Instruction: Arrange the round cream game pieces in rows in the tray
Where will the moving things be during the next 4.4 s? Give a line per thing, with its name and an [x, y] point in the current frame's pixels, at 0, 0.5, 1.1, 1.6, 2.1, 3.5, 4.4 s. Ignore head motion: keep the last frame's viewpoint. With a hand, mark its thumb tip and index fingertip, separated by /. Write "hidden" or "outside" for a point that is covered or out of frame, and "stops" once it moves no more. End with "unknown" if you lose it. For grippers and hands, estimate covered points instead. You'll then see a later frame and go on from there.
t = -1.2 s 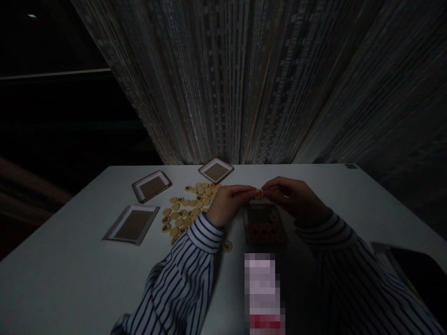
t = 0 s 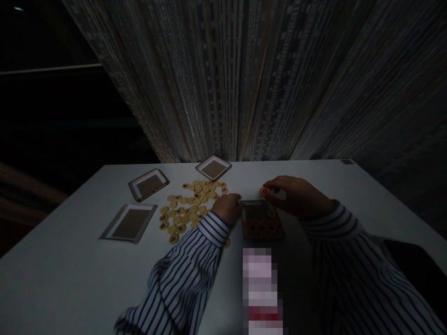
round cream game piece with red marking: [264, 192] [268, 200] hidden hidden hidden hidden hidden
right hand: [265, 194]/[263, 189] [268, 201]/[268, 200] [270, 211]/[265, 209] [264, 212]/[265, 210] [262, 213]/[264, 212] [266, 214]/[265, 213] [272, 207]/[268, 206]

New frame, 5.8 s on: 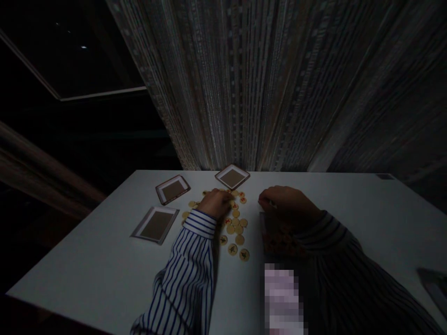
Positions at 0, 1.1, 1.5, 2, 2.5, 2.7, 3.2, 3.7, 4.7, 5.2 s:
round cream game piece with red marking: [233, 196] [236, 188] [241, 193] [244, 195] [246, 204] [246, 208] stops
round cream game piece with red marking: hidden hidden hidden [235, 208] [235, 208] [235, 208] [235, 208] [236, 205] [267, 218] [278, 226]
left hand: [230, 204]/[234, 198] [237, 190]/[236, 185] [240, 188]/[241, 186] [231, 190]/[232, 187] [229, 204]/[235, 200] [231, 205]/[237, 201] [233, 207]/[240, 204] [235, 205]/[238, 201] [266, 223]/[271, 208] [274, 236]/[284, 223]
right hand: [263, 201]/[262, 203] [258, 197]/[257, 197] [244, 198]/[241, 189] [243, 199]/[243, 192] [245, 209]/[247, 207] [245, 210]/[247, 208] [247, 210]/[249, 205] [252, 208]/[251, 200] [278, 215]/[279, 217] [283, 231]/[283, 227]

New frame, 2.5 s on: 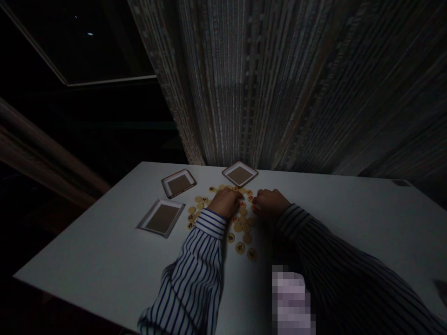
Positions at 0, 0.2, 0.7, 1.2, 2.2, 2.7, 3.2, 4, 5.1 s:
round cream game piece with red marking: [242, 206] [242, 206] [242, 206] [243, 203] [280, 219] [291, 228] hidden hidden hidden
left hand: [237, 202]/[243, 198] [239, 202]/[244, 199] [241, 205]/[247, 203] [243, 203]/[246, 199] [279, 224]/[285, 208] [287, 238]/[298, 226] [281, 226]/[282, 221] [280, 225]/[281, 223] [267, 225]/[270, 224]
right hand: [254, 208]/[255, 205] [254, 209]/[255, 207] [256, 209]/[257, 203] [261, 208]/[260, 199] [294, 217]/[293, 219] [298, 234]/[297, 229] [302, 231]/[299, 227] unknown

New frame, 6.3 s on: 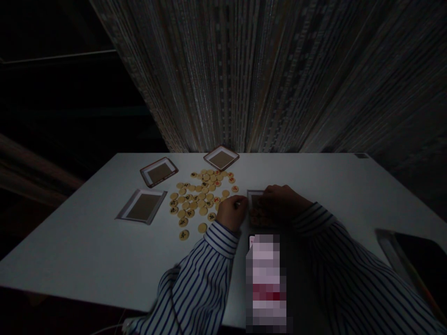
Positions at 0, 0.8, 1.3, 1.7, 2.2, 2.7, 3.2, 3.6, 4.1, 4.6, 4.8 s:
left hand: [245, 201]/[247, 200] [244, 201]/[247, 200] [247, 220]/[249, 211] [252, 230]/[256, 218] [253, 233]/[259, 221] [229, 236]/[233, 231] [215, 240]/[218, 235] stops
right hand: [263, 204]/[261, 203] [269, 202]/[263, 197] [289, 208]/[282, 201] [286, 213]/[278, 205] [285, 213]/[276, 204] [288, 220]/[283, 216] [275, 230]/[271, 229] [274, 231]/[269, 231] [275, 229]/[271, 230] [277, 230]/[273, 224] [277, 225]/[272, 221]

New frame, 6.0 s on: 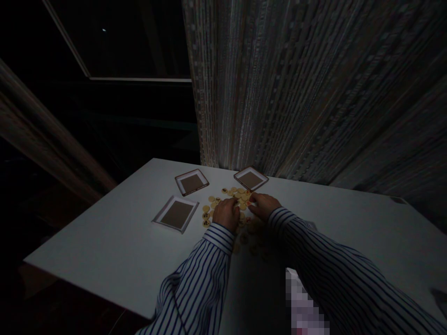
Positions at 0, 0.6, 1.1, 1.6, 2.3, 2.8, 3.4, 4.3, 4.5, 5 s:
round cream game piece with red marking: [250, 198] [249, 196] [251, 200] [266, 203] [301, 207] [309, 201] [301, 200] stops
left hand: [235, 208]/[238, 199] [235, 208]/[237, 199] [235, 206]/[237, 199] [258, 206]/[261, 203] [306, 206]/[301, 203] [313, 199]/[309, 197] [304, 201]/[299, 198] stops
right hand: [250, 206]/[251, 203] [249, 204]/[250, 204] [253, 203]/[253, 200] [268, 208]/[269, 203] [305, 214]/[303, 206] [309, 207]/[305, 199] [301, 206]/[300, 199] [303, 208]/[301, 202] stops

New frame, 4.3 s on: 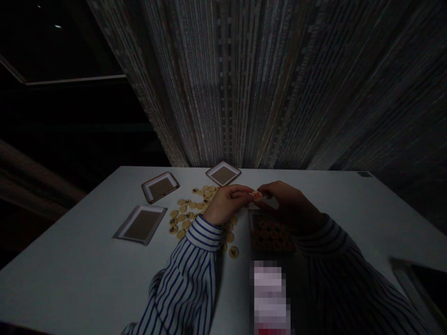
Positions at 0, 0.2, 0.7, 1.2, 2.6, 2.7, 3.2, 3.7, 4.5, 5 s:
left hand: [258, 197]/[256, 195] [258, 198]/[256, 195] [256, 197]/[258, 193] [255, 201]/[256, 198] [245, 212]/[250, 208] [245, 212]/[250, 209] [245, 213]/[250, 209] [244, 213]/[250, 209] [243, 211]/[246, 205] [237, 200]/[242, 198]
right hand: [256, 202]/[256, 195] [257, 203]/[257, 196] [258, 204]/[255, 196] [259, 206]/[255, 198] [254, 220]/[258, 221] [254, 221]/[258, 221] [254, 222]/[259, 223] [255, 222]/[259, 224] [268, 210]/[264, 209] [274, 203]/[273, 206]

